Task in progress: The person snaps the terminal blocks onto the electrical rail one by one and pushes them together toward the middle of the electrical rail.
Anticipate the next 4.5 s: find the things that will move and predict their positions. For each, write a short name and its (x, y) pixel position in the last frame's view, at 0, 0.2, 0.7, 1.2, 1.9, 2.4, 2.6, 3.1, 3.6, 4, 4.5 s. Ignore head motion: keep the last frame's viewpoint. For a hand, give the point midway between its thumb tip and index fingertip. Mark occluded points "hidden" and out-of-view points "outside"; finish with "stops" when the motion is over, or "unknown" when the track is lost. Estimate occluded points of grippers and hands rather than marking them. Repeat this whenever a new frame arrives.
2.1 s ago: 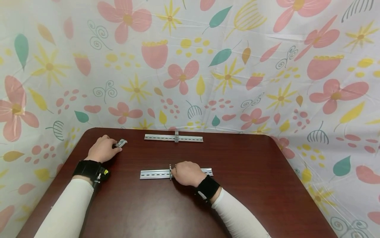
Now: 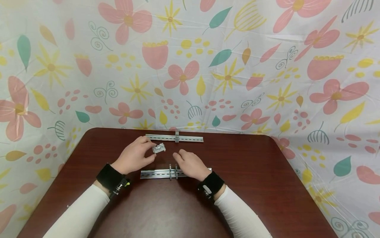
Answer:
grey terminal block: (159, 149) (163, 151) (169, 158) (170, 158) (171, 155) (170, 150) (171, 147) (172, 148) (174, 151) (176, 150) (179, 151)
left hand: (161, 151) (165, 154) (171, 160) (174, 159) (173, 157) (172, 154) (173, 152) (175, 152) (178, 156) (177, 160) (172, 171)
right hand: (183, 158) (182, 155) (181, 156) (181, 156) (182, 154) (182, 152) (182, 152) (181, 150) (181, 152) (184, 150) (188, 150)

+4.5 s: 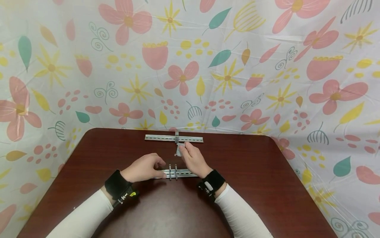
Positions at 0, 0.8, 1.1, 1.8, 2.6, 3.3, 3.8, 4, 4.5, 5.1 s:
grey terminal block: (179, 151) (181, 161) (182, 166) (181, 170) stops
right hand: (188, 150) (188, 158) (186, 163) (186, 166) (188, 172) (188, 174) (188, 174) (188, 173) (186, 169) (189, 172)

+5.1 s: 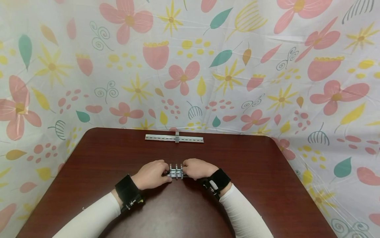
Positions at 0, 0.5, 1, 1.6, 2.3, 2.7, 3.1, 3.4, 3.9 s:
left hand: (176, 178) (176, 179) (177, 179) (178, 179) (169, 174) (160, 175) (154, 176) (153, 175) (154, 171)
right hand: (189, 172) (188, 174) (187, 174) (185, 174) (190, 169) (201, 173) (205, 174) stops

